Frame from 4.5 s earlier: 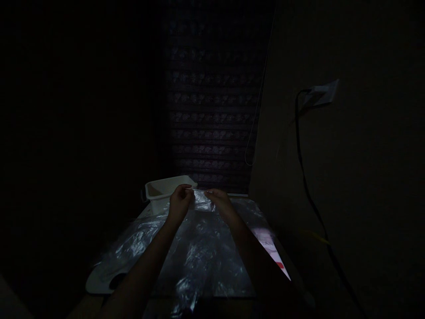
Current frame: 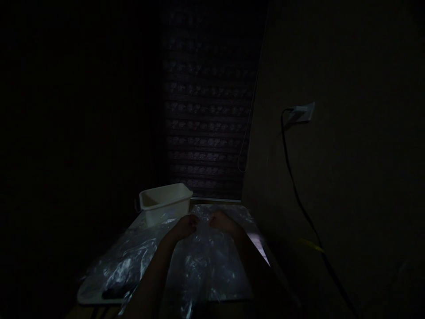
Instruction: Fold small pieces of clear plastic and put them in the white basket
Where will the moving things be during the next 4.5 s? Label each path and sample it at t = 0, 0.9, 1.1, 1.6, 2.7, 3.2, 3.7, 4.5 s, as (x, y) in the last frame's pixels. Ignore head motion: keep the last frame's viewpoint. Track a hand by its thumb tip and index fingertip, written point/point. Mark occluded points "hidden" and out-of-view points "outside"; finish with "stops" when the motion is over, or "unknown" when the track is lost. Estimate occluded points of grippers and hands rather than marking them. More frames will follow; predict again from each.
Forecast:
clear plastic sheet: (203, 241) (216, 235) (216, 233) (205, 240) stops
left hand: (194, 230)/(200, 224) (212, 223)/(213, 197) (207, 216)/(212, 202) (192, 210)/(194, 217) (189, 222)/(189, 225) (186, 220)/(184, 224) (181, 219)/(181, 219) (190, 212)/(187, 210)
right hand: (210, 225)/(208, 228) (221, 194)/(219, 196) (224, 191)/(223, 192) (223, 200)/(219, 206) (220, 213)/(218, 208) (226, 225)/(229, 230) (226, 238)/(223, 235) (226, 207)/(226, 204)

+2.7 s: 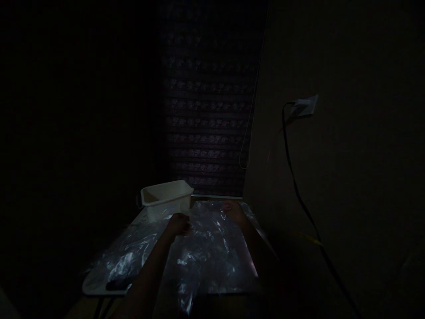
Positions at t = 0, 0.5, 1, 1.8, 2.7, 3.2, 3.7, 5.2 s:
clear plastic sheet: (207, 237) (206, 239) (204, 239) (205, 237) (198, 239) (209, 238) (207, 240) (201, 240)
left hand: (190, 218)/(190, 221) (186, 216)/(184, 220) (181, 215)/(181, 215) (190, 208)/(188, 206) (187, 210)/(189, 210) (197, 217)/(194, 218) (190, 211)/(188, 213) (180, 217)/(182, 214)
right hand: (221, 209)/(219, 205) (227, 221)/(229, 225) (226, 233)/(223, 231) (226, 203)/(226, 200) (202, 193)/(199, 192) (221, 204)/(219, 205) unknown

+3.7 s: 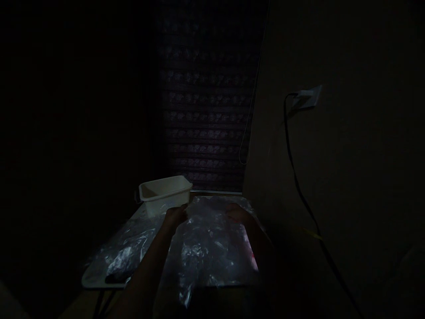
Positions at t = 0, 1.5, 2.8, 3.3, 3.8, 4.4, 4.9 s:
clear plastic sheet: (206, 234) (199, 235) (199, 235) (200, 235) (205, 235) (189, 238) (182, 240)
left hand: (188, 206)/(186, 208) (178, 212)/(181, 209) (183, 223)/(179, 209) (180, 225)/(181, 202) (180, 224)/(184, 200) (180, 223)/(181, 202) (169, 230)/(168, 230)

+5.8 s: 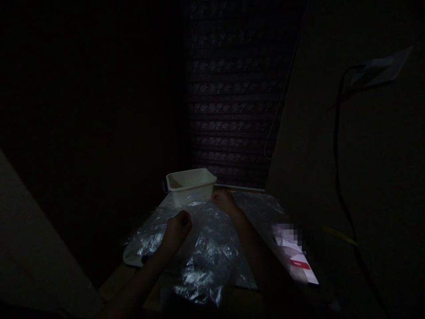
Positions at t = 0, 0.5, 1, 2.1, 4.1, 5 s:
left hand: (190, 222)/(191, 223) (187, 228)/(194, 225) (189, 217)/(187, 218) (192, 225)/(192, 217) (193, 225)/(199, 224) (193, 220)/(195, 216)
right hand: (214, 199)/(211, 200) (225, 202)/(218, 195) (213, 199)/(209, 199) (213, 200)/(209, 197) unknown

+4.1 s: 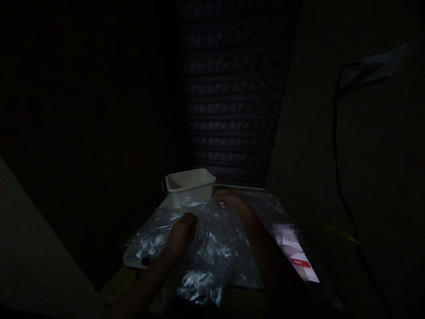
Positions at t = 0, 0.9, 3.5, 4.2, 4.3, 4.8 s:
clear plastic sheet: (211, 232) (210, 231) (226, 228) stops
left hand: (192, 226)/(198, 225) (192, 221)/(195, 216) (209, 223)/(205, 211) (216, 230)/(215, 216) (216, 232)/(215, 217) (214, 225)/(212, 217)

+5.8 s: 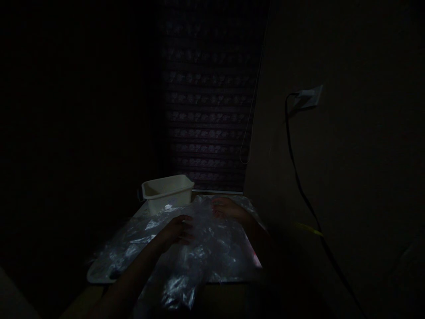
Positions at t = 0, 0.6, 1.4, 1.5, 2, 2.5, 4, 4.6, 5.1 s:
clear plastic sheet: (204, 229) (204, 230) (202, 231) (202, 228) (202, 226) (202, 224) (203, 215) (205, 219) (205, 219)
left hand: (190, 226)/(191, 219) (187, 227)/(189, 219) (184, 229)/(188, 224) (186, 228)/(189, 220) (186, 222)/(188, 219) (190, 225)/(191, 227) (191, 218)/(192, 220) (189, 218)/(192, 225) (190, 211)/(193, 213)
right hand: (213, 207)/(212, 204) (221, 222)/(219, 215) (221, 224)/(218, 222) (220, 221)/(215, 217) (219, 216)/(217, 215) (216, 223)/(213, 219) (219, 216)/(216, 220) (218, 219)/(216, 223) (218, 209)/(215, 210)

